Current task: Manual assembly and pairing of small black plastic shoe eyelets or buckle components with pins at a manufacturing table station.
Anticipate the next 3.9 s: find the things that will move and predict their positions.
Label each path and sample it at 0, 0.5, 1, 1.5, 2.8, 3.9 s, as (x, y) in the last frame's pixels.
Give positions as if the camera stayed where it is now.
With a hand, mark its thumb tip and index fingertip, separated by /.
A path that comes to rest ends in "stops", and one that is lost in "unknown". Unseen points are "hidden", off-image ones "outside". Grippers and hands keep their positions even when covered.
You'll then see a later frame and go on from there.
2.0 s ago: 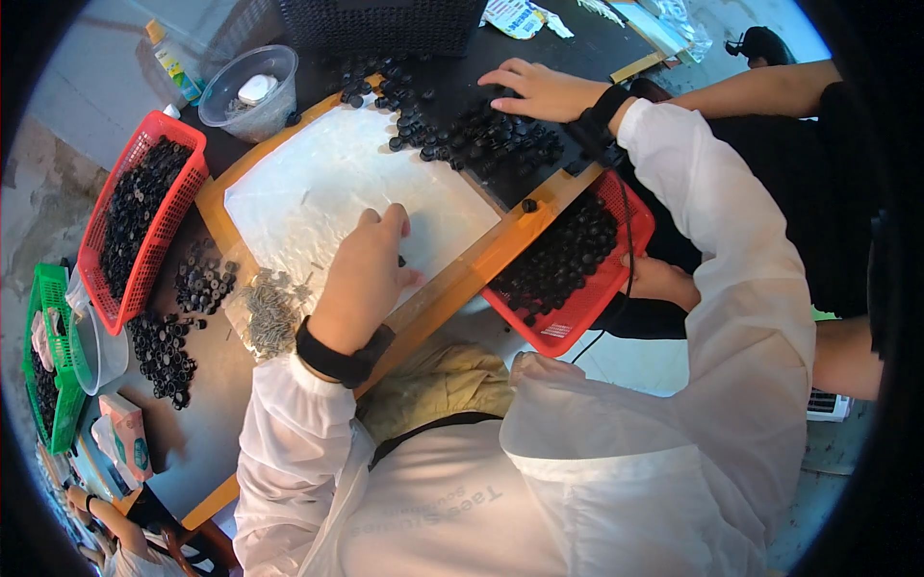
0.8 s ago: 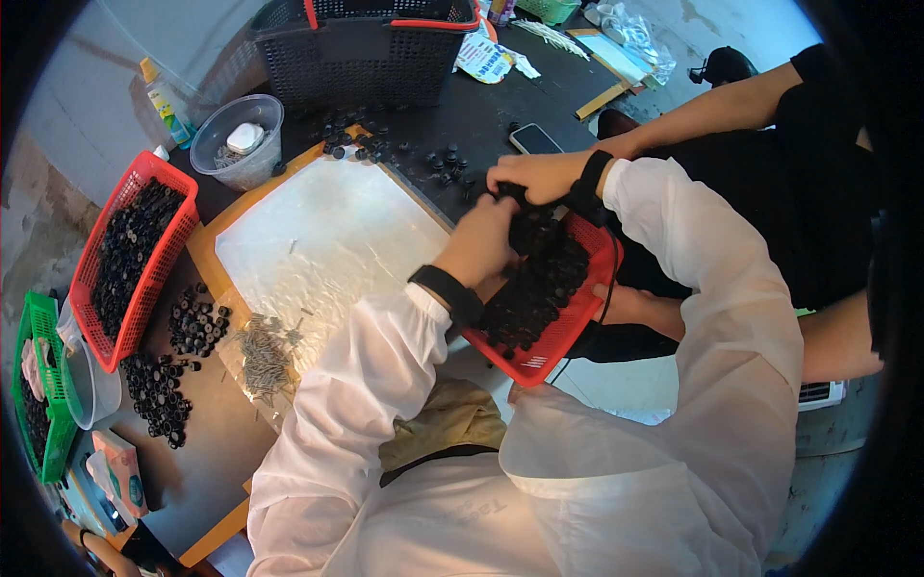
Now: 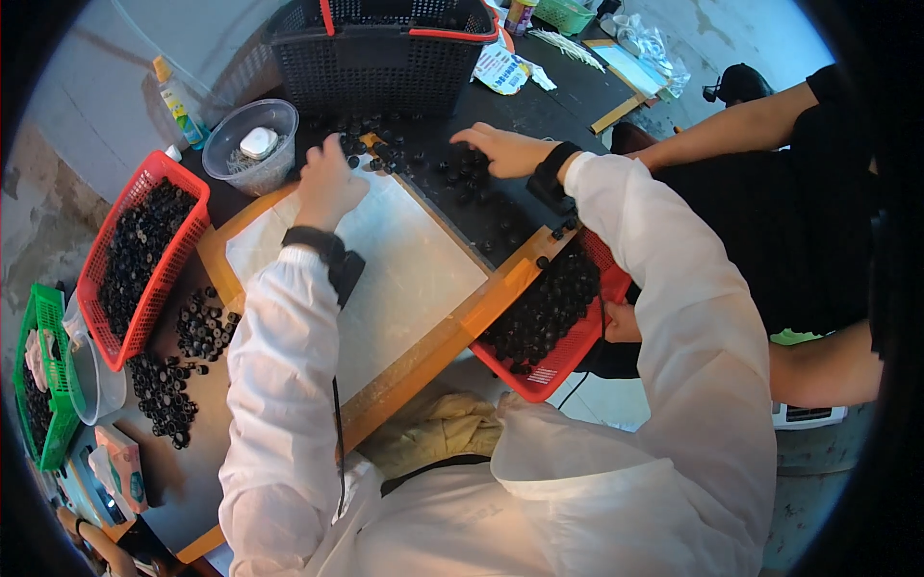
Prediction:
left hand: (356, 177)/(335, 136) (479, 222)/(481, 200) (479, 221)/(484, 172) (318, 185)/(313, 178) (467, 226)/(484, 180) (310, 212)/(308, 195)
right hand: (493, 165)/(455, 149) (532, 208)/(493, 198) (523, 180)/(497, 172) (329, 152)/(306, 134) (469, 158)/(461, 150) (527, 239)/(522, 230)

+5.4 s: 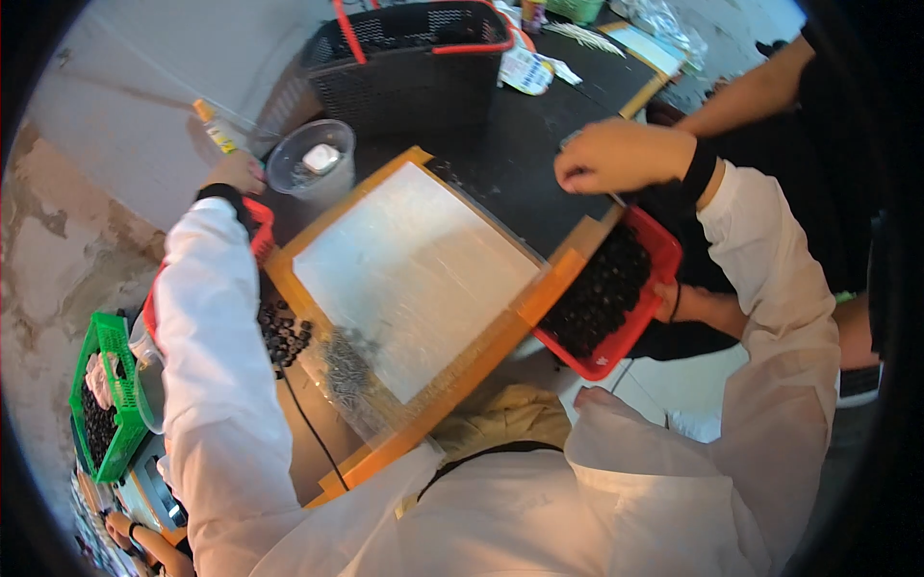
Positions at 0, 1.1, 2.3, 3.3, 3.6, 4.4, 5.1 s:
small pile of black plastic discs: (283, 335) (283, 335) (283, 335) (283, 335) (283, 335) (289, 331) (301, 303)
left hand: (259, 192)/(258, 181) (322, 436)/(311, 418) (289, 368)/(288, 360) (324, 383)/(321, 376) (278, 381)/(255, 364) (289, 376)/(254, 332) (286, 337)/(269, 285)
right hand: (573, 190)/(576, 184) (475, 399)/(466, 391) (327, 230)/(327, 229) (377, 297)/(373, 292) (355, 282)/(348, 273) (327, 332)/(279, 295) (337, 305)/(301, 268)

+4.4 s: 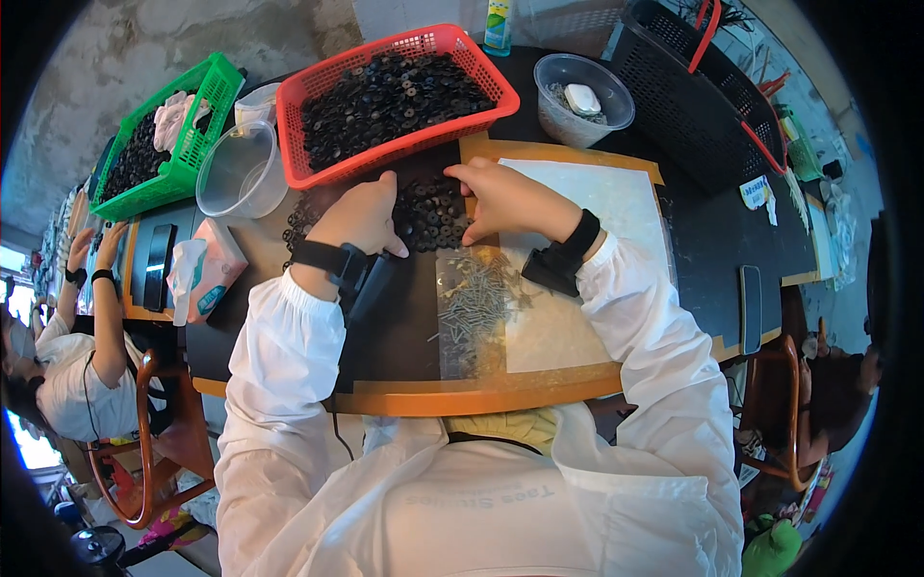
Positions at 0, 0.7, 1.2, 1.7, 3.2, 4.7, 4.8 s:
small pile of black plastic discs: (430, 213) (467, 199) (466, 206) (466, 206) (476, 198) stops
left hand: (395, 254)/(390, 186) (427, 218)/(446, 157) (386, 242)/(386, 219) (416, 227)/(414, 209) (420, 211)/(412, 166) (379, 125)/(364, 94) (384, 124)/(372, 96)
right hand: (469, 245)/(447, 174) (500, 230)/(490, 169) (522, 231)/(518, 200) (523, 233)/(521, 204) (489, 243)/(512, 211) (490, 225)/(505, 211) (490, 224)/(505, 214)

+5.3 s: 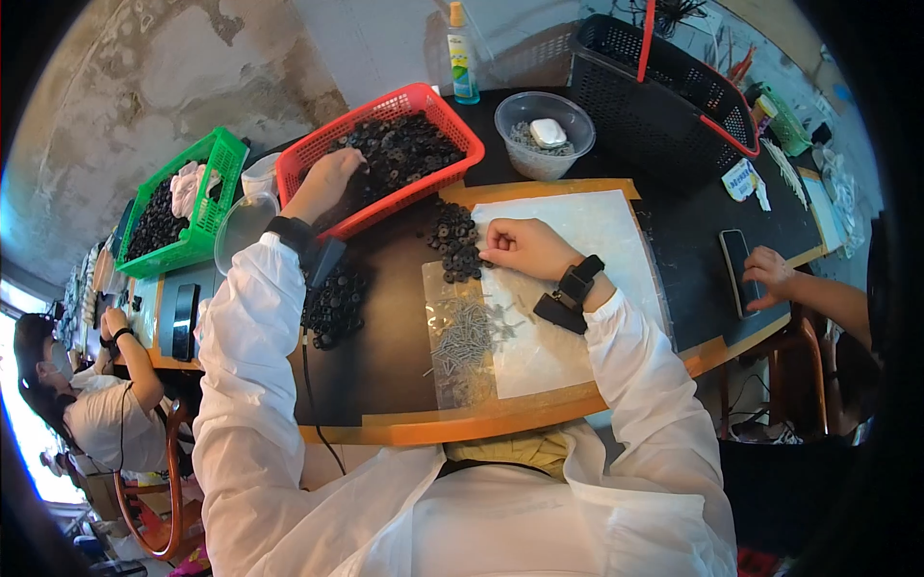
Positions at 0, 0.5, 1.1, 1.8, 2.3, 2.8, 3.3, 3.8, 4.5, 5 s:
handful of black plastic discs: (355, 169) (333, 160) (460, 218) (447, 215) hidden hidden hidden hidden hidden hidden
left hand: (361, 159)/(359, 166) (330, 129)/(341, 143) (474, 224)/(467, 213) (334, 259)/(339, 245) (315, 273)/(295, 244) (325, 259)/(316, 229) (335, 273)/(323, 239) (343, 276)/(319, 238) (279, 264)/(282, 261) (439, 294)/(441, 277)
right hand: (483, 258)/(497, 251) (482, 256)/(495, 251) (482, 258)/(494, 252) (493, 224)/(505, 223) (484, 189)/(481, 168) (476, 173)/(465, 149) (487, 249)/(477, 203) (467, 258)/(471, 200) (538, 312)/(537, 302) (536, 315)/(536, 311)

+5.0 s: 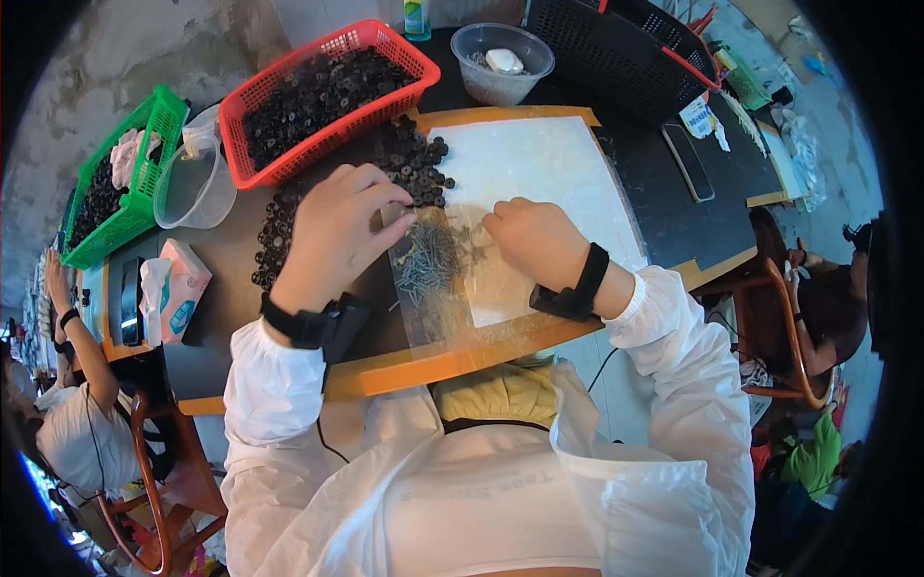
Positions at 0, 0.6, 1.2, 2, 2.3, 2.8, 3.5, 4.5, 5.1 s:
black plastic disc: hidden (438, 202) (436, 195) (438, 197) (438, 197) (438, 200) (445, 200) (451, 199) (461, 193)
left hand: (401, 217)/(402, 197) (430, 201)/(428, 187) (437, 204)/(427, 188) (445, 208)/(428, 189) (446, 206)/(429, 191) (448, 211)/(433, 193) (444, 207)/(437, 192) (436, 206)/(433, 190) (445, 201)/(445, 188)
right hand: (504, 239)/(503, 235) (469, 195)/(457, 188) (452, 193)/(446, 185) (460, 200)/(448, 188) (460, 199)/(448, 187) (462, 206)/(450, 193) (467, 198)/(453, 160) (452, 211)/(453, 188) (461, 205)/(460, 188)

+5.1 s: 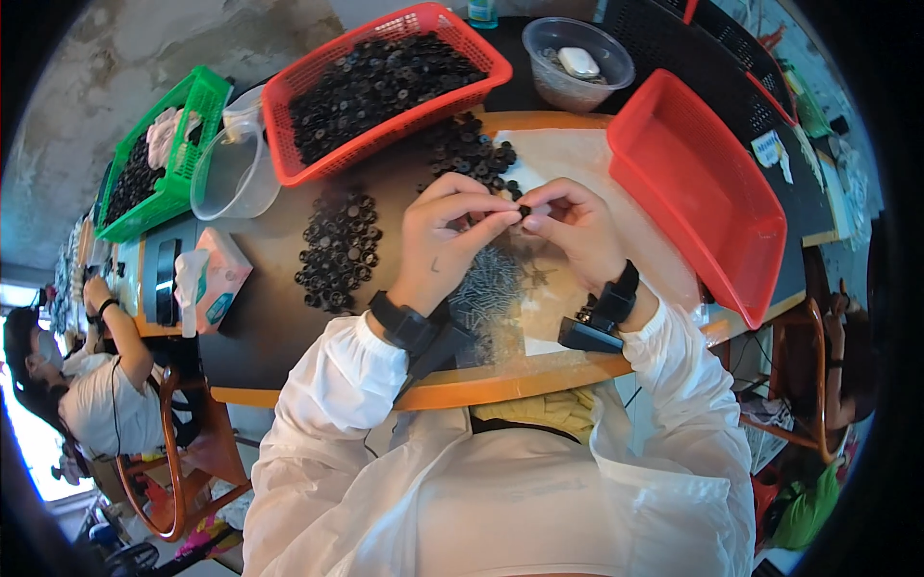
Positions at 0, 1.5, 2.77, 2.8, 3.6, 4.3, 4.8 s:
empty red plastic basket: (699, 192) (692, 192) (672, 190) stops
small metal pin: (520, 211) (534, 168) (536, 190) (532, 191) (525, 202) (510, 220) (498, 234)
black plastic disc: (524, 212) (534, 169) (537, 192) (532, 192) (527, 202) (515, 219) (505, 233)
black plastic cap: hidden hidden hidden hidden (369, 203) (487, 223) (489, 235)
left hand: (507, 220)/(507, 205) (659, 257)/(655, 245) (370, 241)/(355, 234) (370, 241)/(355, 233) (392, 204)/(379, 182) (490, 244)/(490, 212) (486, 253)/(490, 216)
right hand: (523, 224)/(523, 205) (546, 173)/(542, 159) (547, 185)/(537, 185) (544, 186)/(535, 186) (537, 202)/(530, 193) (513, 234)/(512, 213) (508, 246)/(508, 225)

